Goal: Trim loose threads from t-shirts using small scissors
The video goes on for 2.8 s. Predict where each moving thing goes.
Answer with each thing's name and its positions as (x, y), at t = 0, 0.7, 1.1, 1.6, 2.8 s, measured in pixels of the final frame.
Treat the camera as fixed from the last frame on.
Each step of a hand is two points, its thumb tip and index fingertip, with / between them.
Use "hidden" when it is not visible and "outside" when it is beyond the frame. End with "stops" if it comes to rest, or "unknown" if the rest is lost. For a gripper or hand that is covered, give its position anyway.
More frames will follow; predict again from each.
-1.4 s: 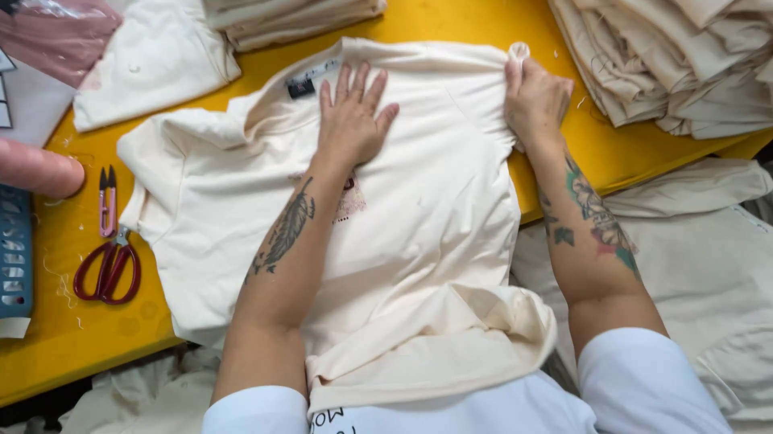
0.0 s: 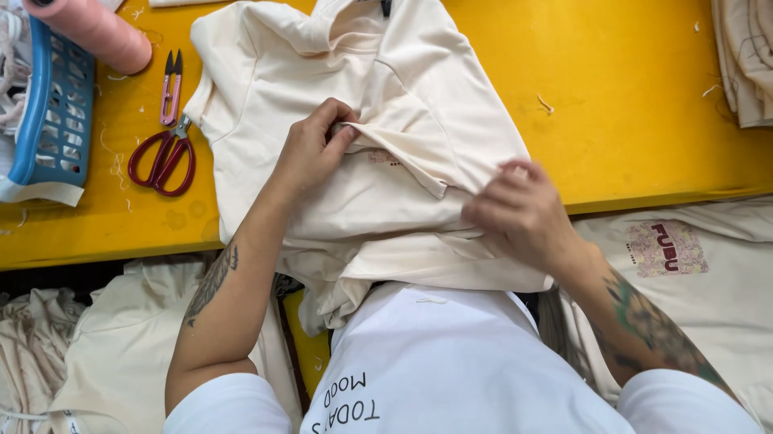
cream t-shirt: (368, 163) (364, 163) (368, 166) (380, 168) (390, 150)
small pink thread snips: (172, 87) (172, 87) (172, 87) (394, 161) (268, 123)
left hand: (354, 130)/(353, 121) (242, 99)/(233, 92) (175, 72)/(154, 64) (374, 171)/(385, 143) (285, 134)/(265, 113)
right hand: (463, 218)/(468, 219) (474, 219)/(489, 176) (494, 214)/(501, 198) (496, 207)/(493, 206) (515, 199)/(513, 200)

